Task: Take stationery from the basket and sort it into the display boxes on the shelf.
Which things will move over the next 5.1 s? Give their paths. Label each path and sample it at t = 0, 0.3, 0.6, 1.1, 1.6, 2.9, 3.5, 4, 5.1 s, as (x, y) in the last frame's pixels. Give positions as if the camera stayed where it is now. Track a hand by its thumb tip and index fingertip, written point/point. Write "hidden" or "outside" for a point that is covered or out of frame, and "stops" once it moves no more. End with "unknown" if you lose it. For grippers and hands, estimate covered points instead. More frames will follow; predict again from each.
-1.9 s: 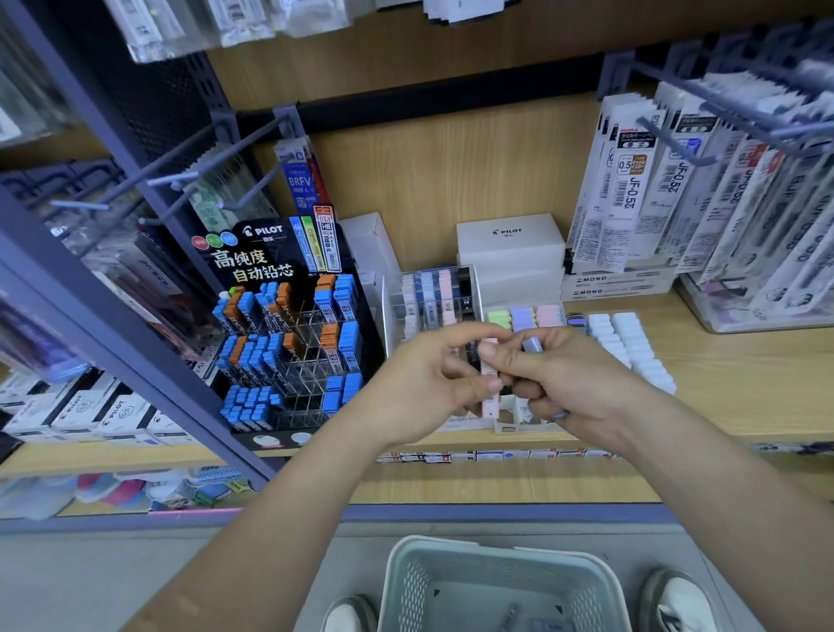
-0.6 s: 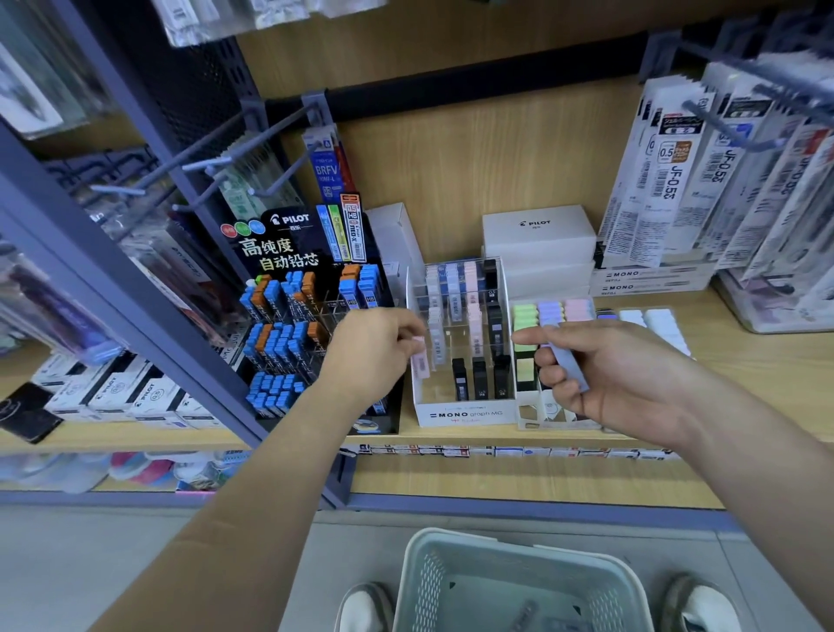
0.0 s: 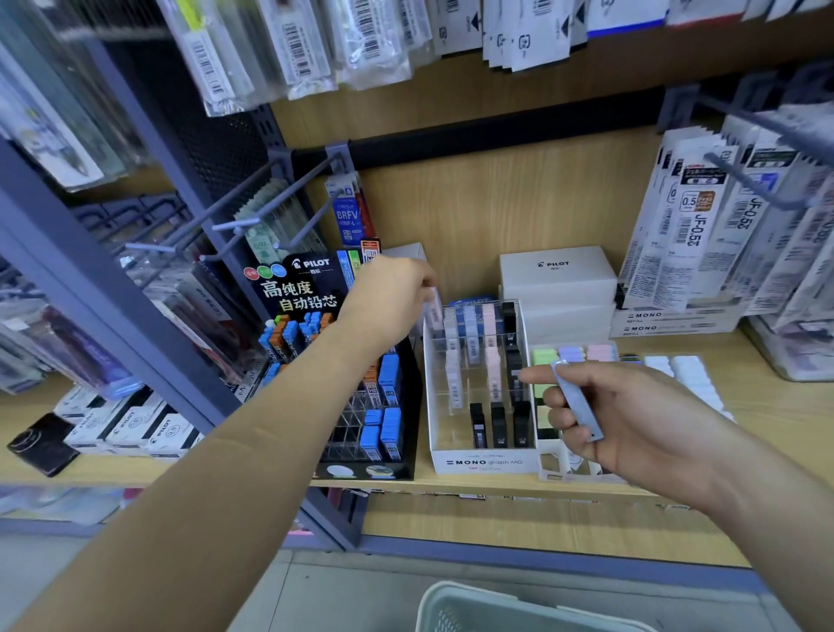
pink lead case: (434, 313) (433, 326) (437, 333) (436, 350) stops
light blue lead case: (577, 404) (569, 402) (587, 407) (562, 399) (543, 384) (472, 369) (482, 395) stops
white MONO graph display box: (480, 397) (480, 397) (482, 397) (490, 413) stops
left hand: (423, 282)/(425, 282) (410, 304)/(419, 310) (412, 312)/(425, 318) (410, 327)/(421, 335) (441, 310)/(458, 313) (460, 347)/(464, 335) (485, 366)/(486, 366) (479, 398)/(486, 399) outside
right hand: (544, 377)/(515, 383) (542, 375)/(510, 387) (556, 380)/(524, 391) (540, 382)/(512, 385) (537, 380)/(519, 372) (572, 376)/(547, 372) (573, 387)/(550, 385) (596, 437)/(573, 445) outside

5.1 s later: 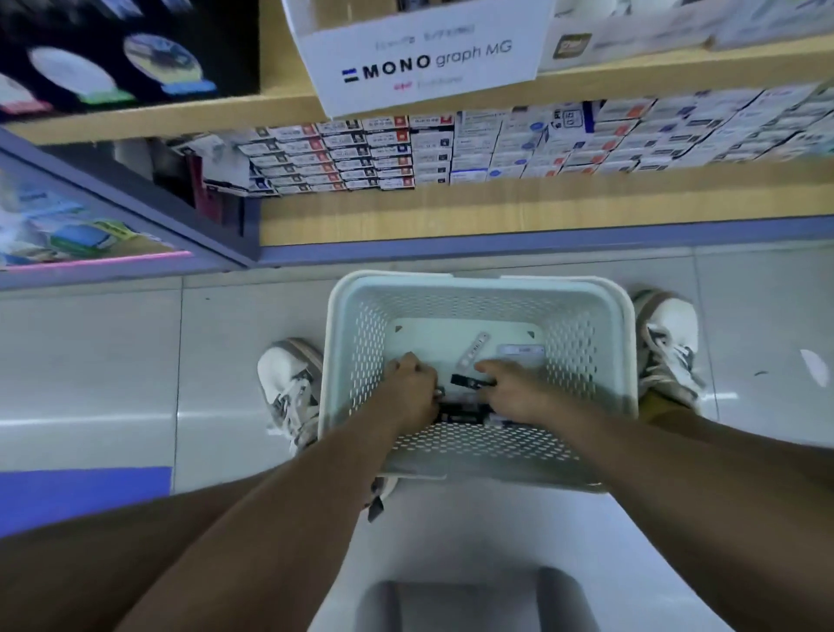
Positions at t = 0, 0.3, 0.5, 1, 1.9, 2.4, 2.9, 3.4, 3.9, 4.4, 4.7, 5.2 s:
bunch of black lead cases: (469, 382) (446, 418) (448, 422) (454, 362) hidden hidden hidden hidden hidden hidden hidden hidden
left hand: (434, 404)/(427, 381) (428, 417)/(424, 408) (435, 424)/(426, 415) (447, 369)/(451, 382) (457, 379)/(575, 319) unknown
right hand: (477, 390)/(474, 384) (459, 424)/(460, 427) (468, 434)/(462, 423) (457, 393)/(454, 394) (523, 239)/(537, 233) unknown

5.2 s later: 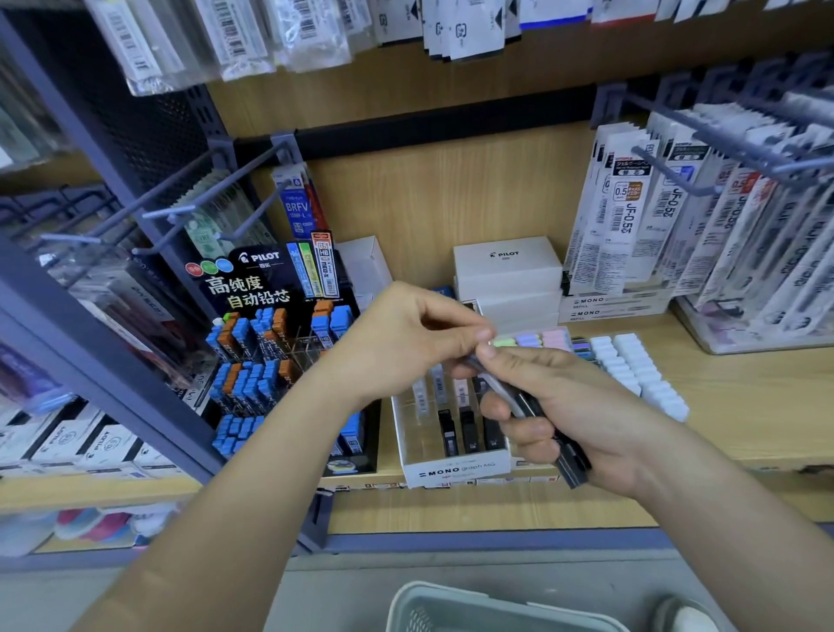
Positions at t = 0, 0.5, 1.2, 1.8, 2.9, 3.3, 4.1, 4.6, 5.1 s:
black lead case: (493, 381) (465, 354) (421, 411) (422, 437) (428, 438) (427, 440) (427, 440) hidden hidden
black lead case: hidden hidden hidden (519, 379) (488, 377) (467, 391) (414, 422) (426, 436) (430, 440)
translucent white lead case: hidden hidden hidden hidden hidden hidden (546, 392) (524, 403) (519, 415)
bunch of black lead cases: (547, 437) (553, 414) (562, 398) (565, 415) (579, 448) (573, 454) (569, 429) (561, 439) (567, 453)
left hand: (486, 333)/(496, 335) (472, 377)/(490, 312) (434, 386)/(440, 370) (424, 420)/(424, 407) (401, 438)/(412, 435) (445, 376)/(450, 366) (421, 405)/(418, 395) (427, 426)/(424, 417) (427, 426)/(421, 422)
right hand: (473, 350)/(451, 376) (495, 369)/(470, 336) (523, 342)/(512, 360) (504, 356)/(498, 367) (494, 407)/(478, 388) (481, 410)/(477, 381) (523, 363)/(519, 370) (500, 363)/(516, 382) (497, 374)/(498, 385)

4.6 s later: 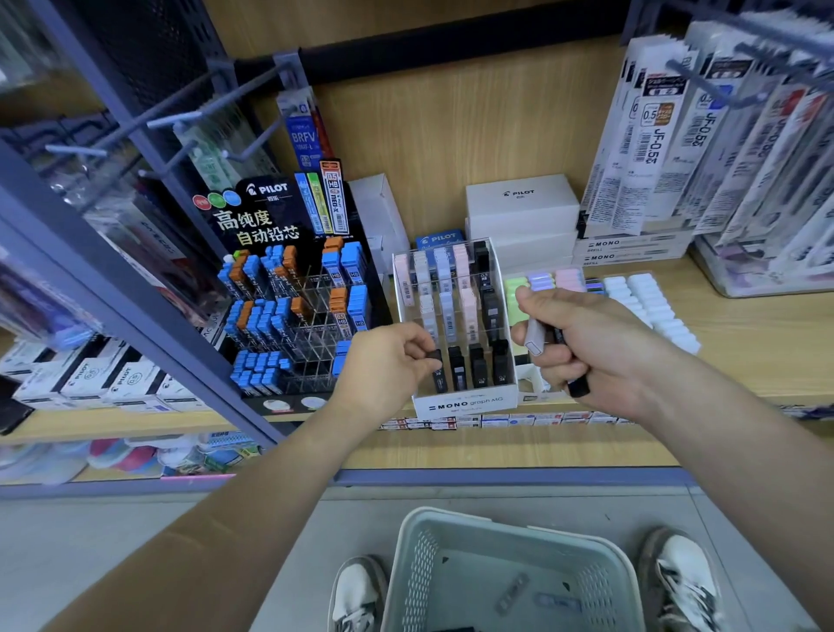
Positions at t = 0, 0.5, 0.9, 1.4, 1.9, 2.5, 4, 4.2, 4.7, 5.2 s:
translucent white lead case: (536, 334) (530, 345) (499, 342) (494, 324) (397, 302) (403, 329) (411, 320) stops
bunch of black lead cases: (571, 367) (575, 380) (575, 377) (569, 383) (547, 341) (524, 323) (521, 335) (521, 334) (498, 332) (495, 323)
left hand: (437, 361)/(434, 352) (437, 362)/(431, 359) (500, 316)/(503, 328) (501, 346)/(501, 295) (387, 278)/(384, 269) (403, 309)/(404, 295) (414, 294)/(414, 293) (410, 299)/(416, 300) (415, 274)/(425, 275) (484, 294)/(489, 288)
right hand: (513, 295)/(529, 313) (509, 305)/(510, 317) (513, 311)/(503, 314) (486, 328)/(497, 313) (537, 345)/(513, 294) (510, 315)/(494, 316) (506, 327)/(494, 319) (505, 328)/(492, 321) (508, 337)/(499, 319) (494, 304)/(489, 289)

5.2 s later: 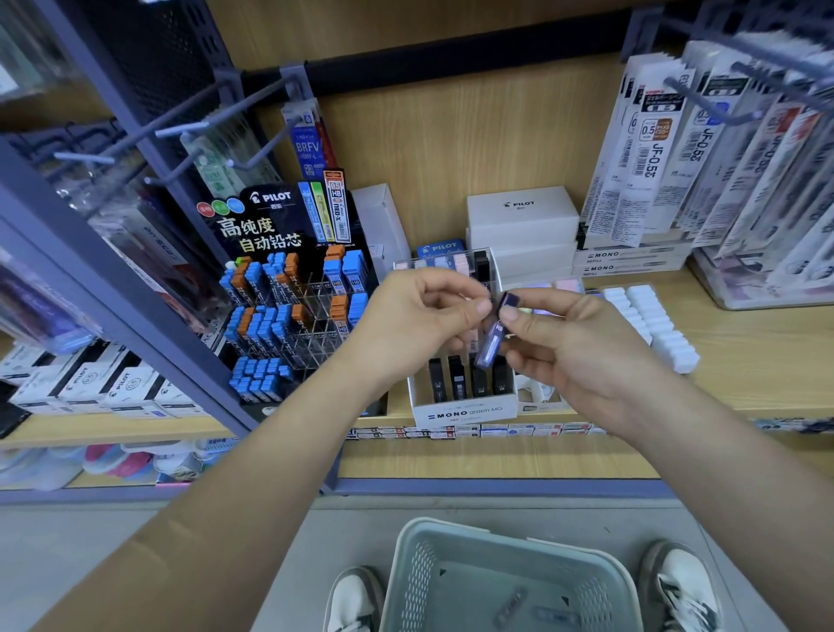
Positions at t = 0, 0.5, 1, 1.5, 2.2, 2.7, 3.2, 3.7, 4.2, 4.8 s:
bunch of black lead cases: (495, 332) (436, 362) (438, 385) (439, 390) (436, 376) (436, 376) (436, 376) (436, 376) (436, 376) hidden
dark lead case with white cap: hidden hidden outside outside outside outside (525, 612) (536, 611) outside outside
light blue lead case: (556, 615) (556, 615) (556, 615) (556, 615) hidden hidden hidden (519, 621) outside (608, 542)
pair of black lead cases: hidden hidden outside outside outside outside (504, 614) (482, 615) outside (591, 575)
left hand: (485, 304)/(490, 298) (429, 345)/(438, 338) (437, 373)/(443, 367) (436, 382)/(443, 384) outside/(488, 625) outside (500, 622)/(501, 611) (470, 589)/(484, 595) (498, 562)/(511, 592) (595, 476)/(576, 487)
right hand: (494, 314)/(490, 298) (529, 324)/(525, 320) (517, 345)/(507, 343) (520, 406)/(515, 415) outside/(540, 614) outside (530, 617)/outside (534, 588)/(543, 607) (532, 575)/(513, 595) (568, 564)/(511, 493)

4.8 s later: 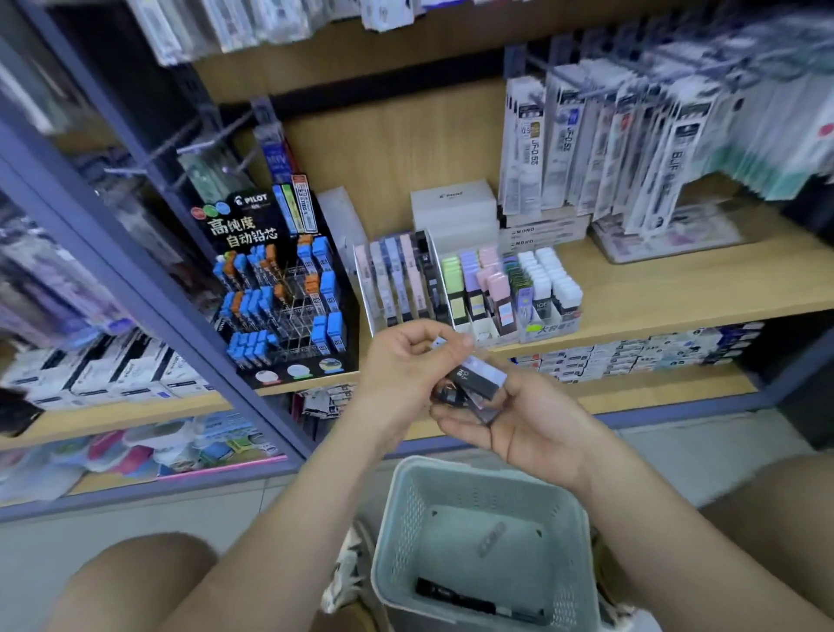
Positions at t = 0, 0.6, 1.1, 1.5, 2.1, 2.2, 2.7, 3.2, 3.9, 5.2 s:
dark lead case with white cap: (480, 401) (491, 280) (499, 200) (499, 214) (508, 225) (520, 230) (562, 263) (566, 273) hidden hidden
light blue lead case: (480, 367) (502, 273) (513, 246) (535, 261) (563, 279) (570, 281) (603, 251) (594, 253) (529, 271) (486, 245)
pair of black lead cases: (469, 383) (490, 302) (504, 247) (512, 262) (573, 264) (584, 265) (630, 248) (622, 252) (534, 276) (500, 255)
left hand: (477, 340)/(467, 349) (483, 239)/(499, 242) (498, 226)/(494, 225) (490, 251)/(498, 241) (483, 237)/(486, 240) (504, 248)/(503, 251) (545, 277)/(549, 263) (545, 288)/(552, 285) (511, 272)/(523, 261) (466, 244)/(475, 229)
right hand: (475, 410)/(436, 371) (469, 287)/(465, 285) (489, 229)/(474, 238) (499, 250)/(491, 260) (548, 254)/(562, 260) (560, 260)/(573, 263) (614, 245)/(610, 247) (598, 248)/(599, 249) (526, 258)/(511, 284) (505, 250)/(481, 258)

